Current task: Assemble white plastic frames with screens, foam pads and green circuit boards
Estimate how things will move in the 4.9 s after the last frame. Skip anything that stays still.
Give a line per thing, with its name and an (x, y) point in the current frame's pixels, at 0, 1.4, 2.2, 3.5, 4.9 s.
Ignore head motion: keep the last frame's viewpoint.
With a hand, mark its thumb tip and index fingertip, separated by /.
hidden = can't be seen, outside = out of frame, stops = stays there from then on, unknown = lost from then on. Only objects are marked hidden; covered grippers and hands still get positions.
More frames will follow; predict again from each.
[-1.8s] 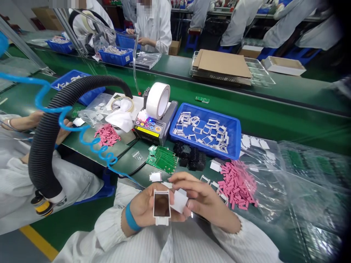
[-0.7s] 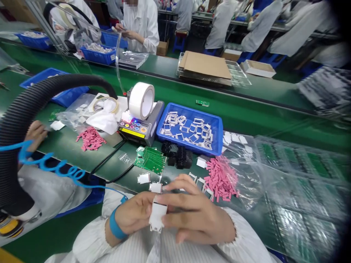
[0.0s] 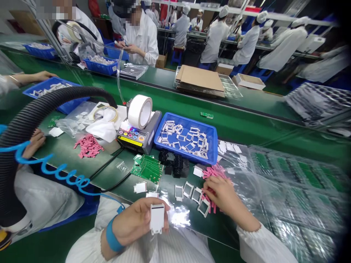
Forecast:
white plastic frame with screen: (157, 218) (144, 212) (142, 197) (99, 195) (108, 192)
white backing plate: (157, 220) (144, 213) hidden hidden hidden
left hand: (149, 213)/(167, 209) (140, 207)/(154, 201) (134, 210)/(142, 189) (96, 190)/(101, 188) (106, 187)/(109, 186)
right hand: (204, 186)/(207, 191) (137, 200)/(139, 199) (133, 204)/(136, 191) (131, 168)/(133, 163) (124, 168)/(125, 164)

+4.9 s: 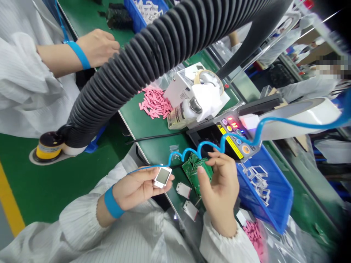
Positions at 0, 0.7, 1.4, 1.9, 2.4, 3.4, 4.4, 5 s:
white plastic frame with screen: (162, 177) (160, 176) (162, 178) (164, 182) (167, 196) (170, 198) (174, 197) (174, 196)
left hand: (161, 169)/(167, 171) (158, 167)/(163, 170) (161, 173)/(166, 172) (163, 178)/(170, 176) (165, 188)/(174, 186) (168, 189)/(174, 188) (172, 191)/(178, 189) (172, 191)/(177, 188)
right hand: (200, 167)/(206, 165) (220, 170)/(221, 172) (201, 163)/(207, 165) (221, 152)/(222, 155) (223, 150)/(212, 131) (224, 151)/(220, 152) (220, 150)/(221, 157) (227, 156)/(223, 155)

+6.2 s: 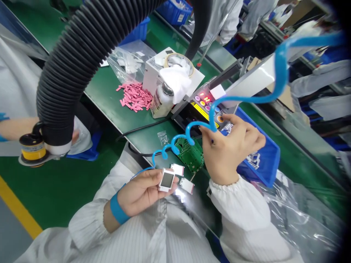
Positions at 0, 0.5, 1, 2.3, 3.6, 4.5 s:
white plastic frame with screen: (167, 180) (172, 190) (162, 193) (153, 182) (153, 183) (169, 184)
left hand: (164, 173)/(170, 171) (169, 184)/(176, 180) (158, 186)/(166, 182) (149, 176)/(158, 172) (150, 177)/(158, 172) (167, 177)/(172, 174)
right hand: (205, 127)/(206, 130) (211, 130)/(203, 134) (203, 139)/(200, 138) (168, 142)/(161, 141) (170, 142)/(172, 142) (217, 138)/(221, 119)

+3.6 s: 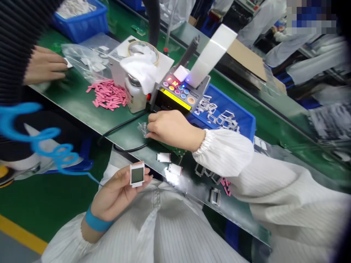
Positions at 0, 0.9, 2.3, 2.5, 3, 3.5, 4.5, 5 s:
white plastic frame with screen: (137, 175) (154, 172) (150, 148) (181, 152) (207, 158) (198, 156) (178, 154) hidden
green circuit board: hidden hidden hidden hidden hidden hidden (183, 145) (268, 171)
left hand: (133, 169)/(142, 163) (151, 166)/(156, 162) (146, 144)/(151, 141) (178, 146)/(181, 142) (208, 158)/(201, 147) (200, 153)/(198, 146) (181, 156)/(176, 147) unknown
right hand: (150, 133)/(154, 133) (192, 119)/(192, 101) (181, 128)/(186, 141) (204, 186)/(201, 194) (218, 162)/(216, 171) (195, 164)/(199, 148) (200, 148)/(203, 149) outside/(294, 172)

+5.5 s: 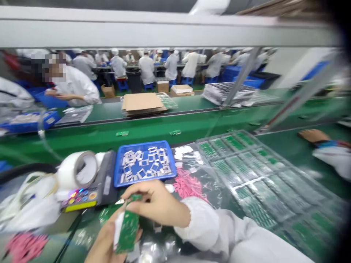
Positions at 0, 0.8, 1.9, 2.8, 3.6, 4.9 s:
green circuit board: (129, 229) (89, 242) (90, 225) (165, 154) stops
white plastic frame with screen: (116, 250) (116, 250) (116, 250) (116, 250) (101, 256) outside
green circuit board: hidden hidden hidden (115, 221) (111, 221) (75, 257)
right hand: (123, 210)/(118, 201) (109, 216)/(109, 208) (122, 224)/(118, 221) (156, 131)/(158, 131) (123, 226)/(123, 228) outside/(92, 256)

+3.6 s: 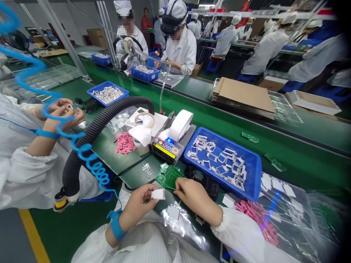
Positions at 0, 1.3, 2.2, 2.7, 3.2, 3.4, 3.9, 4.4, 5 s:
white plastic frame with screen: (158, 194) (174, 205) hidden hidden hidden hidden hidden hidden hidden
green circuit board: (174, 180) (181, 194) (246, 145) (257, 153) (269, 162) stops
white plastic frame with screen: (173, 213) (173, 213) (173, 213) (173, 213) (170, 206) (166, 200) (158, 190) (175, 198) (181, 208)
green circuit board: hidden hidden (176, 181) (176, 181) (176, 181) (176, 181) (173, 180) (190, 196) (188, 204)
left hand: (159, 200)/(159, 192) (175, 193)/(183, 189) (192, 202)/(187, 173) (173, 216)/(176, 203) (170, 212)/(174, 201) (168, 206)/(169, 193) (156, 186)/(159, 179) (175, 196)/(177, 184) (183, 205)/(187, 194)
right hand: (177, 192)/(178, 193) (178, 222)/(180, 200) (245, 156)/(246, 155) (255, 145)/(262, 155) (178, 190)/(178, 190) (170, 194)/(171, 199) (174, 191)/(176, 186) (190, 193)/(185, 179) (187, 197)/(182, 184)

